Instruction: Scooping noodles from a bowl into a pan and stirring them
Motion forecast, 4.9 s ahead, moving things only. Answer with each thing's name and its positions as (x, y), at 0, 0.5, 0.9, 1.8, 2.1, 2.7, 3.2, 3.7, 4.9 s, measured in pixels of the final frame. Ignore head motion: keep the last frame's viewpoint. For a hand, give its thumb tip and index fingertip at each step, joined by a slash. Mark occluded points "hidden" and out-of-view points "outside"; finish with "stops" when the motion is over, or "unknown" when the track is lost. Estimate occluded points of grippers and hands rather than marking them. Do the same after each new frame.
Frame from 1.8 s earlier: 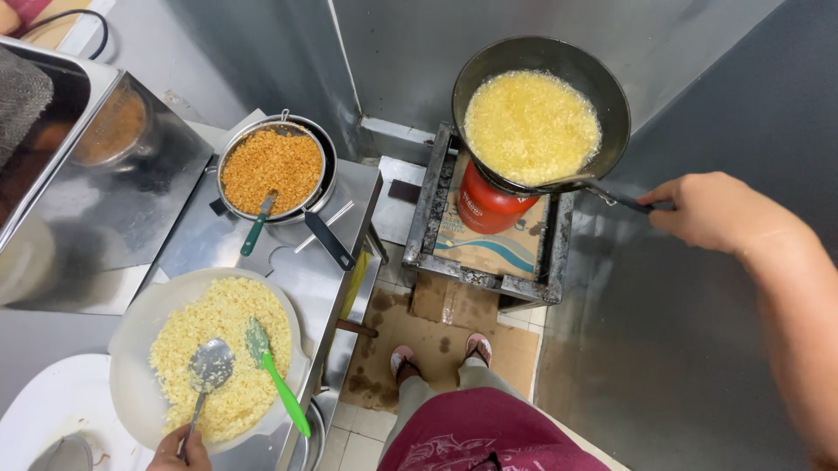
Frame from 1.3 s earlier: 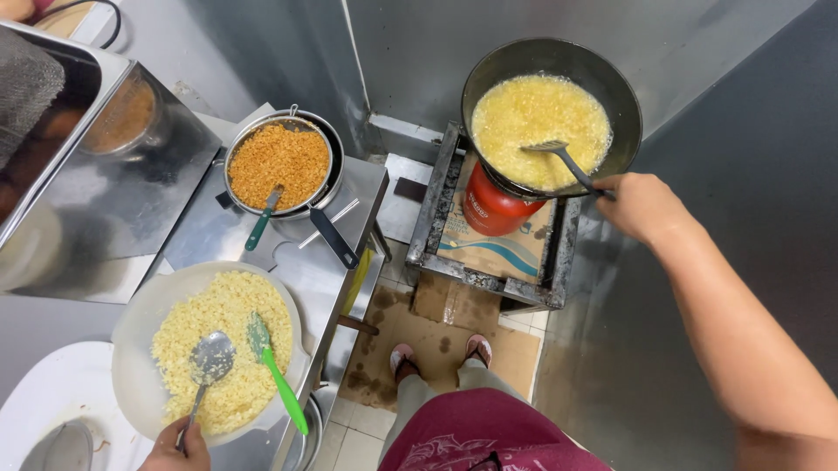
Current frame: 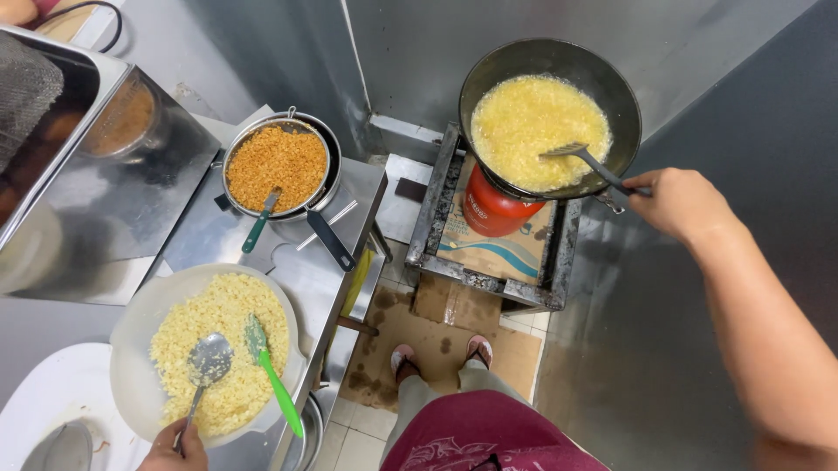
black slotted spatula: (596, 166) (565, 135) (541, 146) (603, 198) (578, 167) (557, 129) (562, 171) (613, 188) (552, 136)
right hand: (635, 198)/(626, 187) (591, 176)/(583, 154) (572, 182)/(560, 165) (650, 230)/(639, 213) (613, 204)/(602, 186) (577, 169)/(570, 150) (597, 208)/(583, 188) (667, 225)/(650, 209) (578, 178)/(567, 156)

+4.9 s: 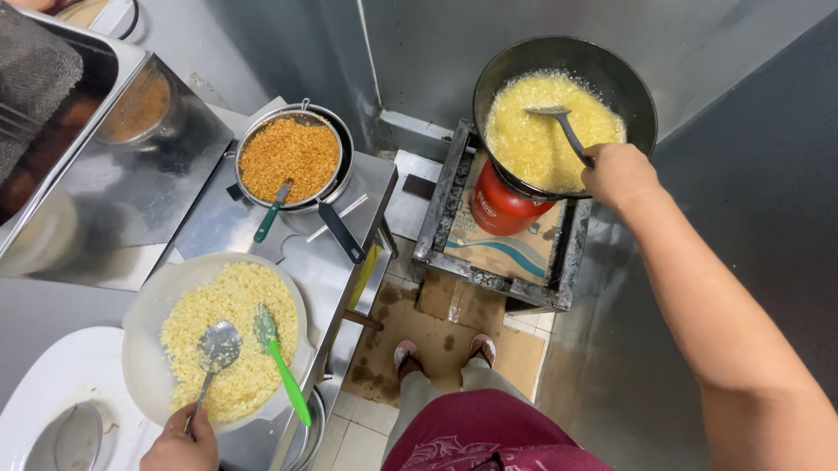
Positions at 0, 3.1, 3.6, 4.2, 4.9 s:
black slotted spatula: (570, 132) (618, 179) (582, 145) (567, 166) (597, 156)
metal serving spoon: (209, 377) (215, 359) (218, 353) (213, 353) (212, 367)
left hand: (202, 412)/(192, 406) (205, 400)/(216, 375) (200, 377)/(212, 368) (192, 382)/(202, 373) (197, 412)/(195, 397)
right hand: (595, 174)/(584, 153) (668, 208)/(654, 192) (613, 181)/(602, 161) (601, 203)/(593, 184) (624, 196)/(622, 176)

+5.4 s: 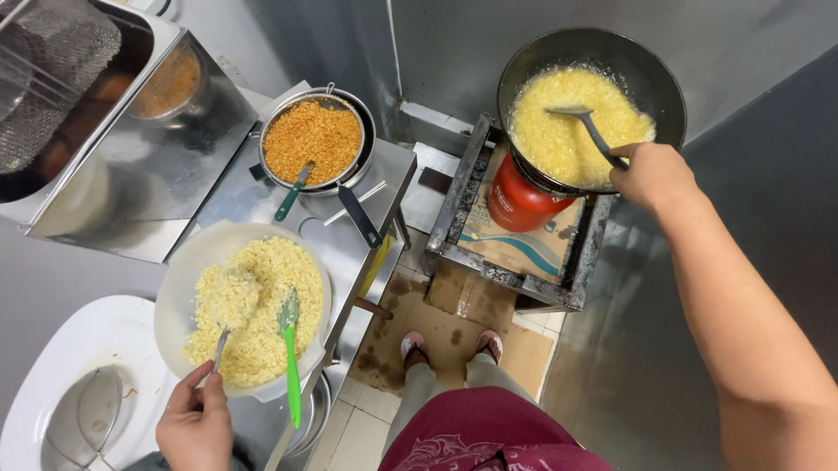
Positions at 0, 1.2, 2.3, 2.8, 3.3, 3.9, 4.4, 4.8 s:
black slotted spatula: (594, 133) (606, 132) (633, 190) (592, 147) (584, 128) (613, 181) (629, 162) (610, 126)
metal serving spoon: (224, 338) (216, 342) (217, 338) (217, 348) (213, 352) (224, 330) (224, 331) (218, 344)
left hand: (213, 378)/(208, 365) (205, 386)/(200, 373) (204, 377)/(199, 365) (204, 387)/(199, 376) (201, 393)/(195, 380) (209, 370)/(205, 357) (209, 372)/(205, 360) (206, 384)/(200, 372)
right hand: (622, 175)/(610, 154) (633, 171)/(621, 150) (675, 226)/(660, 210) (623, 187)/(610, 168) (609, 169)/(598, 148) (653, 211)/(639, 199) (665, 199)/(652, 182) (637, 165)/(625, 144)

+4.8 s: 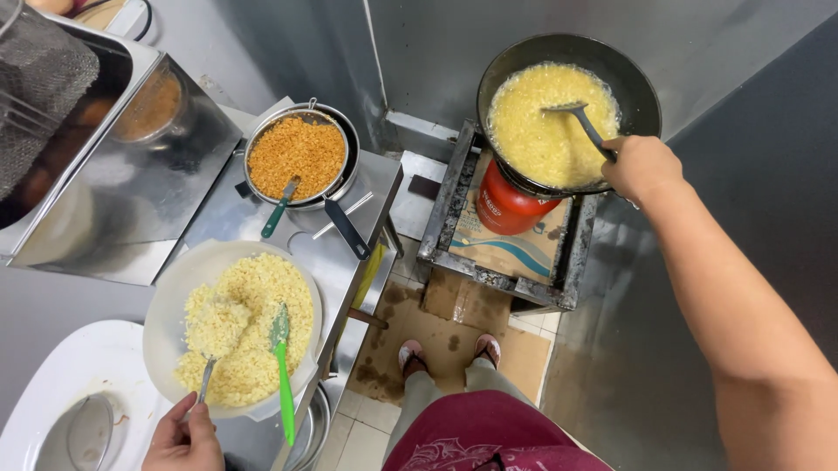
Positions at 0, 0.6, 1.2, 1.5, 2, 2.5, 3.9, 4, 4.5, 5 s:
black slotted spatula: (588, 128) (582, 159) (623, 193) (591, 172) (578, 125) (611, 154) (580, 129) (578, 122) (569, 145) (610, 175)
metal serving spoon: (209, 365) (211, 350) (210, 338) (211, 344) (214, 356) (214, 342) (215, 340) (214, 342) (210, 344) (217, 336)
left hand: (198, 407)/(192, 394) (198, 394)/(192, 381) (196, 380)/(190, 367) (198, 386)/(191, 372) (203, 399)/(196, 387) (202, 382)/(195, 370) (202, 383)/(195, 368) (201, 386)/(195, 373) (197, 386)/(190, 374) (202, 379)/(197, 365)
right hand: (616, 166)/(604, 145) (611, 195)/(601, 178) (675, 221)/(659, 207) (627, 207)/(615, 189) (608, 163)/(594, 143) (631, 190)/(628, 174) (612, 170)/(596, 148) (605, 159)/(594, 139) (597, 180)/(587, 161) (651, 205)/(642, 189)

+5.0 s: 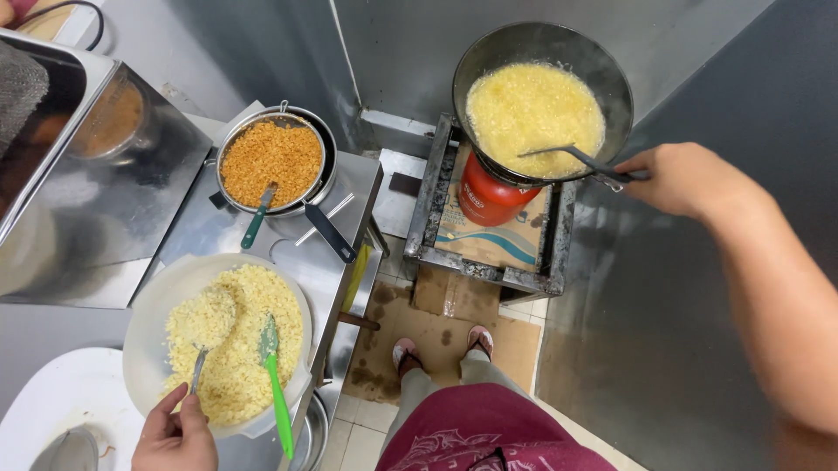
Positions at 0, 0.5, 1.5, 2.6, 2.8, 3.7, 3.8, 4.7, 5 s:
black slotted spatula: (587, 161) (583, 171) (587, 135) (584, 155) (569, 139) (557, 152) (563, 161) (556, 140) (567, 115)
metal serving spoon: (202, 355) (205, 356) (203, 365) (195, 365) (199, 367) (198, 356) (198, 355) (223, 323) (268, 289)
left hand: (190, 401)/(183, 386) (193, 402)/(186, 388) (193, 409)/(185, 397) (186, 409)/(177, 396) (188, 414)/(181, 400) (186, 401)/(179, 388) (188, 398)/(179, 386) (209, 371)/(206, 353) (248, 334)/(249, 319)
right hand: (629, 187)/(618, 172) (621, 202)/(610, 187) (610, 170)/(600, 162) (625, 187)/(611, 170) (593, 170)/(590, 154) (585, 185)/(576, 171) (598, 195)/(588, 175) (585, 172)/(580, 156) (594, 147)/(580, 131)

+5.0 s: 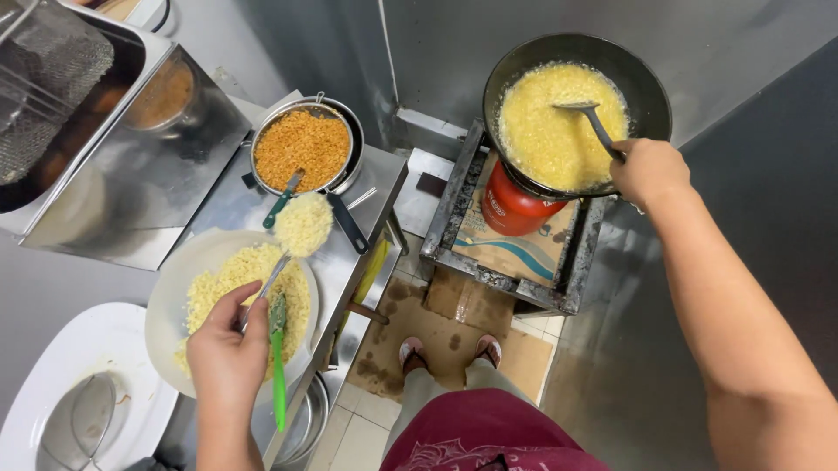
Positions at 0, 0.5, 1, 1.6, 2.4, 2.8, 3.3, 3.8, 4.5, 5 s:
black slotted spatula: (598, 128) (603, 164) (636, 177) (616, 153) (616, 163) (599, 173) (598, 180) (562, 174) (552, 144) (559, 164)
metal serving spoon: (280, 264) (459, 165) (530, 123) (513, 109) (224, 317) (231, 333) stops
left hand: (258, 305)/(261, 291) (441, 183)/(446, 173) (518, 135)/(520, 136) (497, 133)/(501, 123) (217, 356)/(208, 345) (224, 377)/(216, 355) (223, 369)/(217, 344) (519, 254)/(524, 220) (524, 172)/(527, 164) (513, 189)/(527, 181)
right hand: (623, 164)/(611, 146) (630, 203)/(624, 189) (669, 221)/(661, 206) (640, 197)/(634, 181) (639, 198)/(636, 184) (639, 211)/(621, 189) (636, 218)/(621, 197) (559, 202)/(563, 189) (586, 338)/(574, 327) (585, 415)/(585, 409)

